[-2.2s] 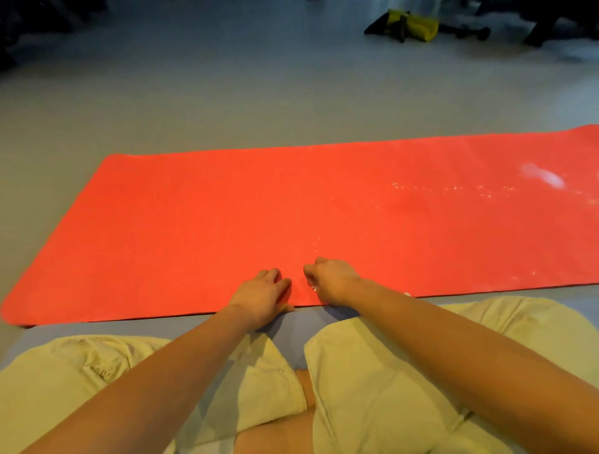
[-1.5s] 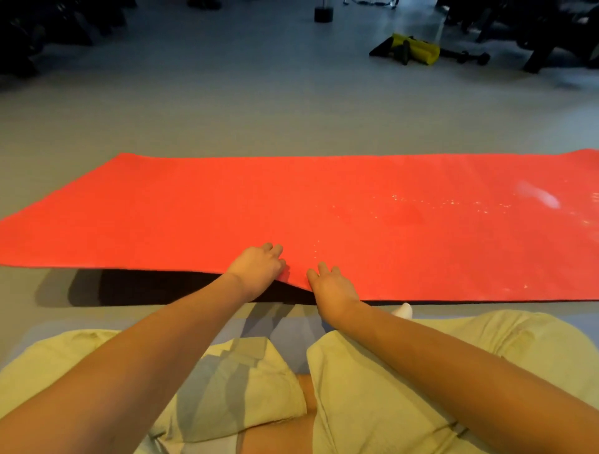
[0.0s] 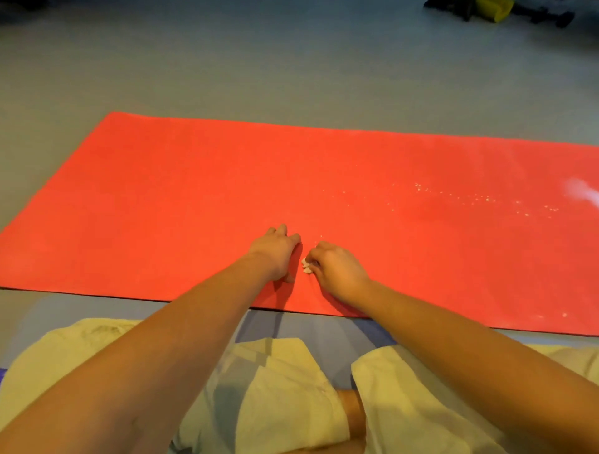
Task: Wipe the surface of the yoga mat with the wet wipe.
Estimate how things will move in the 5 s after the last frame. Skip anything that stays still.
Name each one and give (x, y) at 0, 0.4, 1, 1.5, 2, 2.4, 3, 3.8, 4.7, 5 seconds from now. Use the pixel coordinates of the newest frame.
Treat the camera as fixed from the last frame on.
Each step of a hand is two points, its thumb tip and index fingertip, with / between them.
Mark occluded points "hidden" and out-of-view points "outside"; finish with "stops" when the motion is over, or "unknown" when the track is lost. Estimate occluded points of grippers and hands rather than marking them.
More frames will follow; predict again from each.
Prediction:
crumpled white wet wipe: (307, 267) (308, 288) (307, 258) (312, 241) (315, 195) (313, 186) (311, 182) (317, 149) (319, 130) (318, 136)
left hand: (290, 283)/(294, 242) (292, 285)/(300, 227) (295, 264)/(304, 212) (302, 246)/(303, 213) (300, 247)/(296, 201) (301, 246)/(298, 201) (301, 245)/(298, 201) (308, 187)/(308, 178) stops
right hand: (313, 267)/(309, 266) (315, 292)/(315, 294) (314, 264)/(312, 266) (319, 248)/(318, 248) (324, 199)/(321, 201) (320, 188)/(318, 190) (319, 184)/(316, 187) (323, 150)/(322, 150) (323, 131)/(324, 132) (325, 139)/(323, 140)

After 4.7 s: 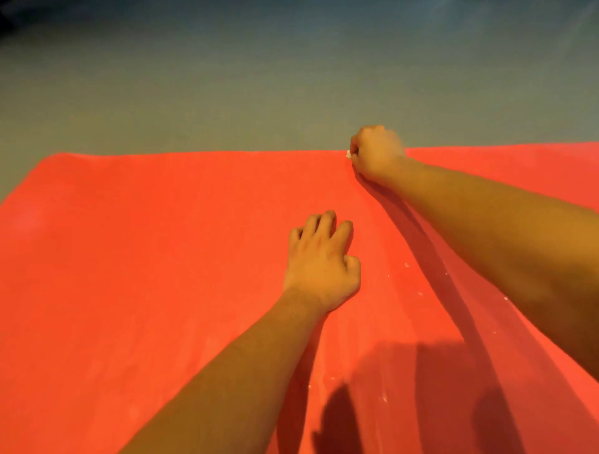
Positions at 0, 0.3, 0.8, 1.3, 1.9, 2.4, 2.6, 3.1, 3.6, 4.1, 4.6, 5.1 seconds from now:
crumpled white wet wipe: (349, 154) (350, 166) (350, 193) (364, 275) (361, 291) (378, 423) (377, 377) outside outside outside outside outside
left hand: (346, 259)/(344, 235) (346, 259)/(341, 233) (342, 256)/(337, 241) (336, 249)/(338, 237) (339, 261)/(339, 252) (356, 378)/(350, 340) outside/(346, 398) outside/(360, 393) outside/(370, 395) outside/(372, 391) outside/(374, 389) outside/(375, 390)
right hand: (356, 156)/(357, 157) (361, 170)/(356, 171) (363, 196)/(355, 195) (379, 283)/(369, 285) (381, 303)/(373, 304) (398, 430)/(385, 425) (401, 387)/(381, 381) outside outside outside outside outside

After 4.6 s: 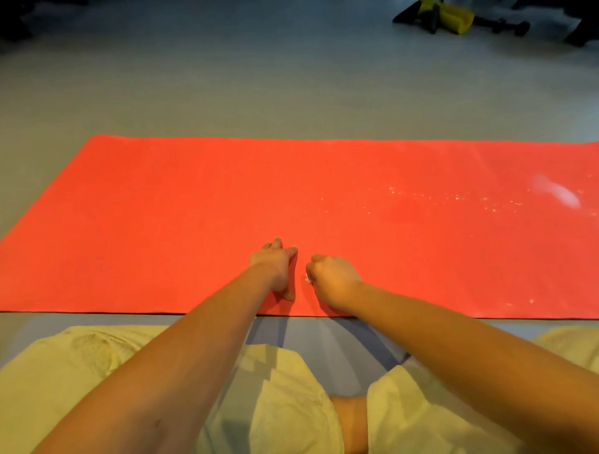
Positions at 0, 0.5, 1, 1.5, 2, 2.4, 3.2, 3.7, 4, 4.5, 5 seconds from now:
crumpled white wet wipe: (308, 279) (304, 274) (308, 261) (305, 249) (305, 236) (306, 201) (308, 167) (310, 142) (310, 151) (310, 157) (311, 163)
left hand: (295, 300)/(294, 245) (294, 299)/(295, 246) (291, 286)/(294, 234) (293, 267)/(294, 229) (295, 249)/(294, 216) (294, 248)/(294, 210) (306, 200)/(300, 191) (306, 201)/(306, 184) stops
right hand: (315, 277)/(312, 277) (312, 271)/(308, 274) (317, 261)/(310, 263) (314, 252)/(308, 253) (314, 240)/(308, 242) (312, 203)/(310, 204) (316, 171)/(313, 169) (317, 145)/(315, 145) (319, 153)/(314, 154) (318, 161)/(313, 162) (320, 168)/(315, 168)

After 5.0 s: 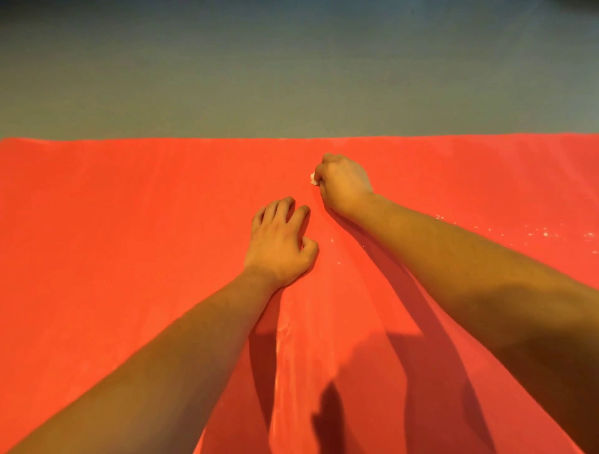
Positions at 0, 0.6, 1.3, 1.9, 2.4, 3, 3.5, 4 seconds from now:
crumpled white wet wipe: (314, 179) (320, 208) (322, 228) (326, 272) (338, 409) outside outside (391, 453)
left hand: (305, 242)/(302, 214) (299, 237)/(299, 221) (299, 237)/(299, 229) (307, 269)/(305, 249) (301, 332)/(308, 305) outside/(317, 372) outside/(314, 439) (276, 440)/(290, 429)
right hand: (328, 185)/(319, 186) (334, 214)/(325, 215) (335, 234)/(325, 234) (340, 277)/(327, 277) (356, 415)/(343, 411) outside outside/(373, 446) outside/(390, 443)

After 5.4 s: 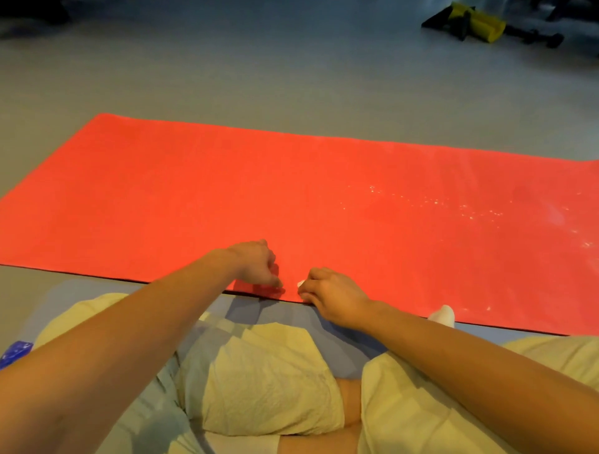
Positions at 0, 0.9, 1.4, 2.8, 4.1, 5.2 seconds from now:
crumpled white wet wipe: (301, 285) (299, 263) (299, 255) (313, 173) (319, 151) (319, 170)
left hand: (278, 284)/(267, 271) (288, 237)/(294, 236) (287, 226)/(292, 225) (303, 196)/(300, 186) (311, 186)/(309, 175) (306, 185)/(307, 178)
right hand: (305, 293)/(301, 293) (303, 264)/(302, 266) (305, 258)/(303, 259) (319, 177)/(316, 178) (327, 154)/(322, 154) (327, 174)/(322, 175)

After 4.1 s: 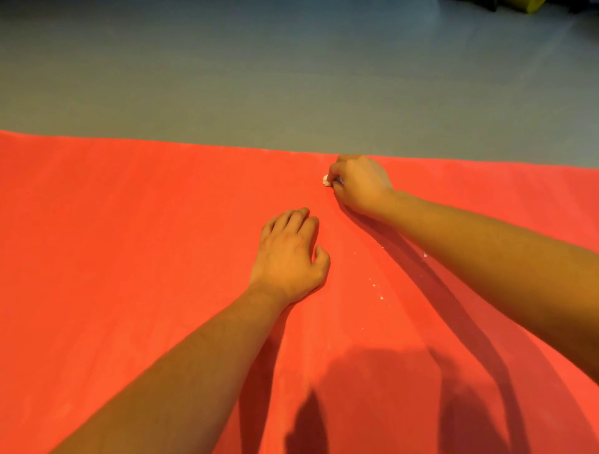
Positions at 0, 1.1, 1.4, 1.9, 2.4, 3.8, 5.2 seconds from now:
crumpled white wet wipe: (327, 181) (331, 219) (332, 279) (339, 291) (344, 289) outside outside
left hand: (318, 251)/(313, 226) (309, 251)/(311, 235) (308, 249)/(310, 235) (314, 247)/(308, 240) (326, 267)/(314, 255) (334, 448)/(322, 353) (342, 406)/(340, 316)
right hand: (340, 186)/(331, 186) (346, 229)/(335, 228) (350, 289)/(339, 289) (356, 300)/(343, 300) (361, 298)/(349, 298) outside outside

